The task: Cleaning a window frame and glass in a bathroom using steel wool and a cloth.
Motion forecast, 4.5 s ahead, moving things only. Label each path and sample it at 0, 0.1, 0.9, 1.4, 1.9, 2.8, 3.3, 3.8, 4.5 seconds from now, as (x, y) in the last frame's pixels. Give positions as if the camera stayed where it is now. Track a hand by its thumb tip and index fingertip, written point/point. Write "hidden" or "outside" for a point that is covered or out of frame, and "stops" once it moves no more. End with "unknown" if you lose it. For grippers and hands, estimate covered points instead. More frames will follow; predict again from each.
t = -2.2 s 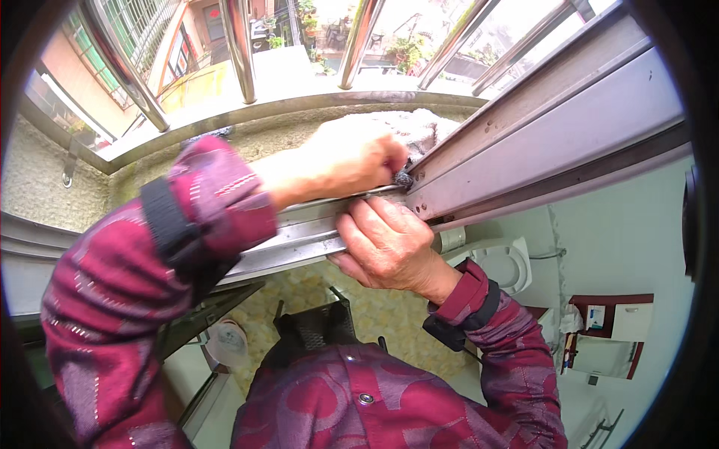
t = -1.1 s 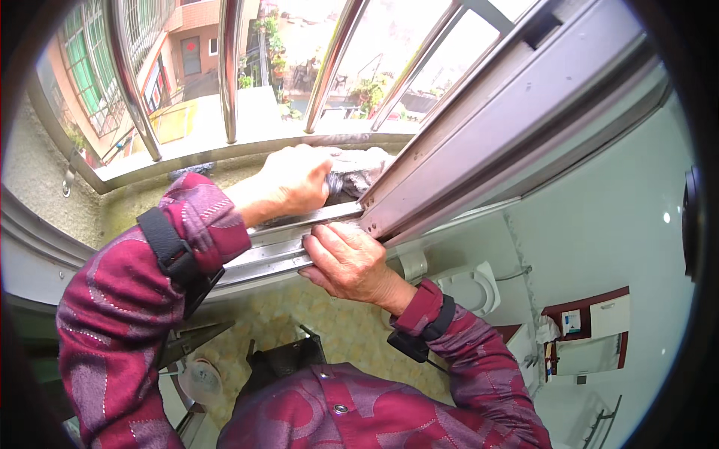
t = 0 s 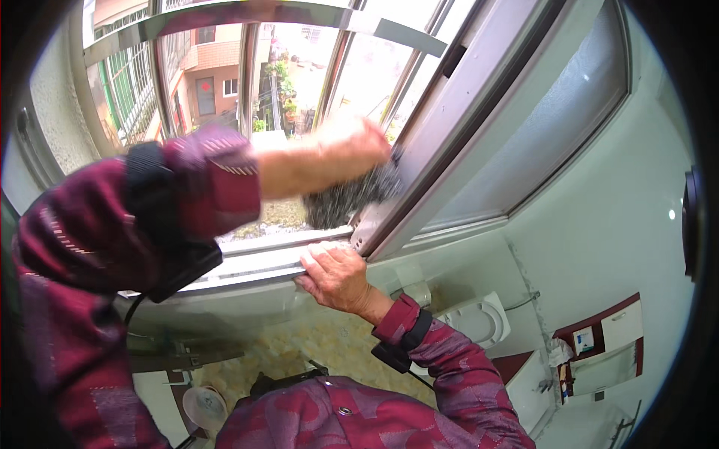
gray steel wool scourer: (354, 193) (366, 160) (420, 90) (331, 240) (320, 245) (342, 249) (337, 262) (297, 214) (327, 216)
left hand: (381, 159)/(389, 166) (396, 118)/(404, 124) (438, 34)/(438, 41) (343, 213)/(344, 210) (339, 217)/(341, 220) (347, 229)/(338, 229) (350, 234)/(344, 230) (328, 188)/(316, 185) (314, 225)/(336, 208)
right hand: (301, 279)/(304, 257) (295, 283)/(297, 260) (301, 278)/(303, 254) (299, 280)/(298, 258) (295, 281)/(299, 263) (317, 296)/(301, 281) (305, 306)/(295, 294) (308, 298)/(301, 290) (300, 293)/(297, 286)

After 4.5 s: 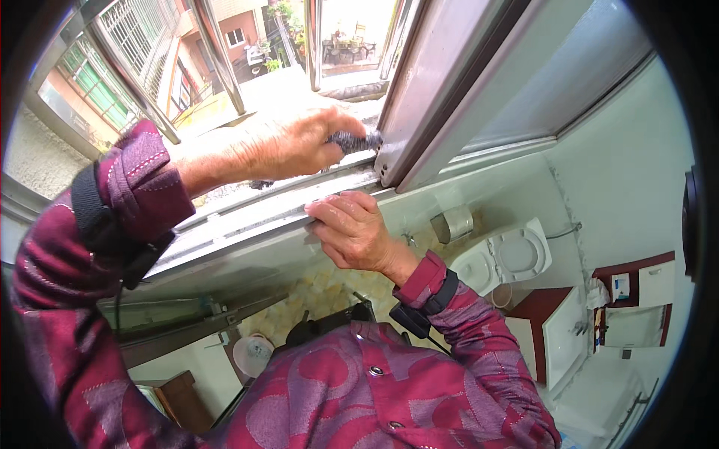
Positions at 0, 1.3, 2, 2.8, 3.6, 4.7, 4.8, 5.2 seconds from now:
gray steel wool scourer: (346, 143) (343, 171) (257, 196) (342, 151) (302, 157) (314, 178) (338, 173) (288, 227)
left hand: (332, 155)/(357, 132) (310, 185)/(347, 172) (290, 172)/(304, 169) (353, 154)/(356, 147) (332, 148)/(338, 141) (308, 183)/(322, 178) (343, 181)/(348, 170) (316, 198)/(321, 201)
right hand: (326, 236)/(322, 229) (320, 248)/(309, 222) (324, 243)/(315, 230) (323, 248)/(318, 237) (319, 251)/(316, 242) (390, 263)/(385, 257) (405, 268)/(400, 263) (395, 279)/(392, 275)

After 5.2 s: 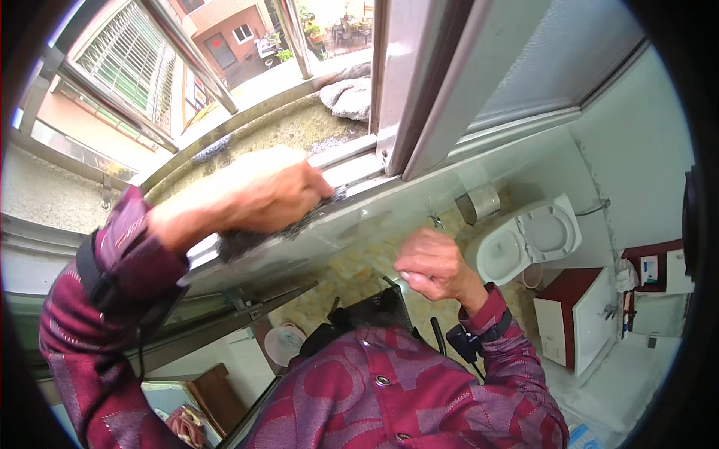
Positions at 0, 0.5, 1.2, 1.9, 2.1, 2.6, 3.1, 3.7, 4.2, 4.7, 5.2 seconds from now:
gray steel wool scourer: (286, 227) (291, 210) (260, 136) (271, 202) (204, 235) (204, 225) (184, 221) (269, 176) (279, 177) (216, 202) (231, 200)
left hand: (312, 194)/(321, 195) (289, 223)/(314, 190) (295, 61)/(299, 72) (189, 260)/(186, 260) (192, 257)/(187, 256) (196, 258)/(189, 257) (206, 258)/(202, 255) (207, 265)/(201, 264) (211, 263)/(204, 258) (204, 263)/(200, 258) (204, 264)/(201, 257)
right hand: (410, 272)/(405, 268) (394, 271)/(390, 266) (309, 134)/(310, 75) (306, 200)/(284, 196) (236, 233)/(224, 233) (219, 208)/(213, 210) (200, 213)/(194, 216) (291, 166)/(274, 180) (312, 169)/(283, 177) (229, 211)/(232, 197) (236, 194)/(234, 184)

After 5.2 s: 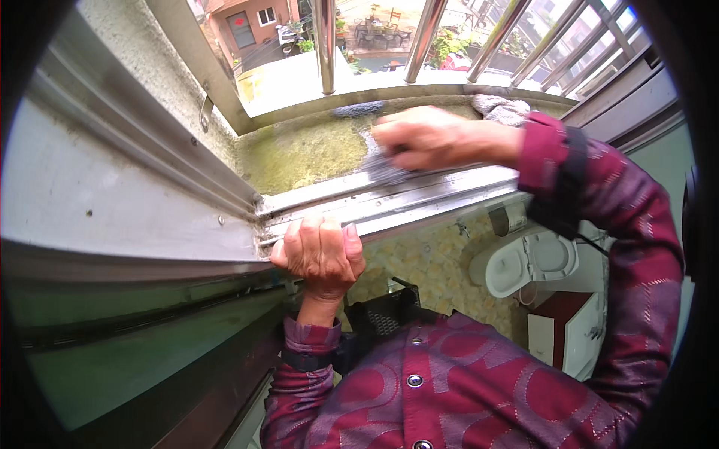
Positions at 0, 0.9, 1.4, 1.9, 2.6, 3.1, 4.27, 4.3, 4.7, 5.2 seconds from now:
gray steel wool scourer: (388, 165) (285, 194) (273, 198) (270, 203) hidden hidden (269, 149) (271, 151) hidden hidden
left hand: (347, 229)/(335, 221) (357, 230)/(340, 222) (354, 232)/(339, 222) (348, 238)/(336, 225) (333, 226)/(320, 225) (334, 220)/(320, 224) (331, 219)/(316, 226) (330, 219)/(315, 226) (334, 221)/(317, 219) (326, 225)/(311, 207)
right hand: (398, 160)/(398, 150) (301, 180)/(305, 170) (297, 182)/(305, 168) (294, 208)/(293, 180) unknown

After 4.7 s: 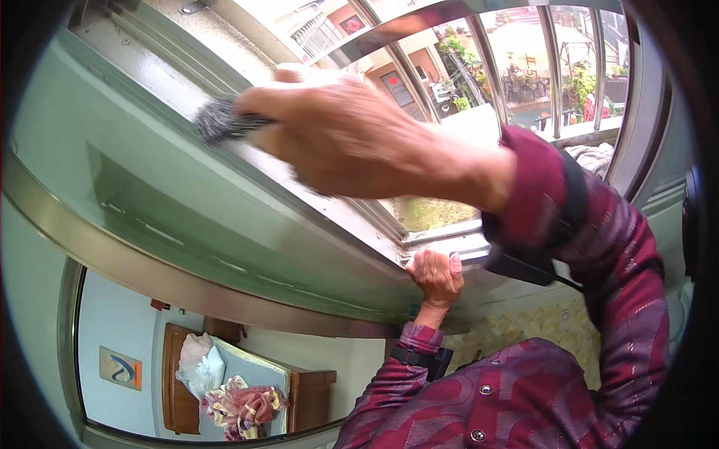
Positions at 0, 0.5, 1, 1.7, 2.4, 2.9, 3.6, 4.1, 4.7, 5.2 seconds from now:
gray steel wool scourer: (234, 119) (252, 136) (188, 98) (115, 46) (356, 217) (328, 172) (400, 257) (414, 236) (402, 257) (412, 242)
left hand: (454, 258)/(444, 256) (449, 261)/(440, 247) (453, 252)/(446, 251) (454, 252)/(447, 253) (451, 253)/(443, 250) (444, 270)/(440, 262) (447, 292)/(446, 284) (435, 280)/(431, 270) (436, 277)/(436, 273) (441, 272)/(437, 268)
right hand: (277, 142)/(271, 124) (273, 160)/(275, 149) (192, 100)/(207, 105) (118, 41)/(119, 33) (372, 225)/(367, 223) (352, 181)/(340, 171) (423, 248)/(426, 245) (434, 232)/(425, 224) (428, 258)/(415, 250) (434, 248)/(433, 245)

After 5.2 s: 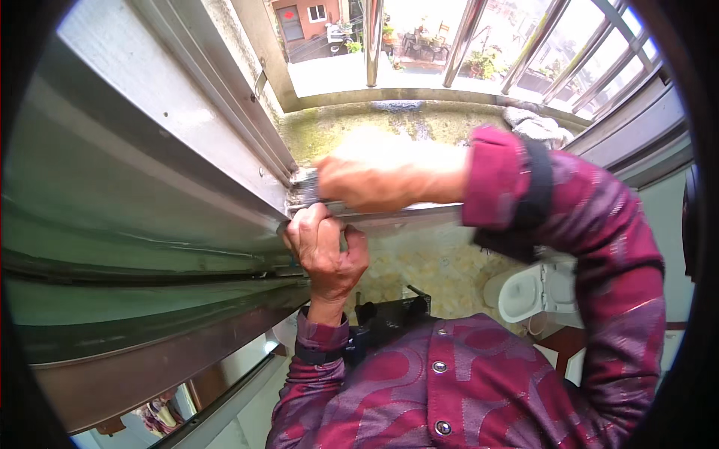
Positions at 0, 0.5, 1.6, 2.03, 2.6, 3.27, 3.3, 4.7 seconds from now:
gray steel wool scourer: (308, 186) (337, 168) (324, 183) (327, 173) (328, 179) (349, 176) (338, 173) (511, 164)
left hand: (345, 229)/(342, 224) (349, 232)/(340, 234) (353, 240)/(346, 246) (354, 242)/(345, 247) (356, 242)/(344, 250) (359, 238)/(345, 246) (360, 238)/(346, 246) (351, 237)/(337, 243)
right hand: (341, 197)/(338, 192) (317, 179)/(311, 171) (303, 172)/(310, 162) (301, 168)/(300, 151) (300, 176)/(300, 161) (317, 174)/(322, 159) (302, 173)/(306, 160) (507, 151)/(519, 150)

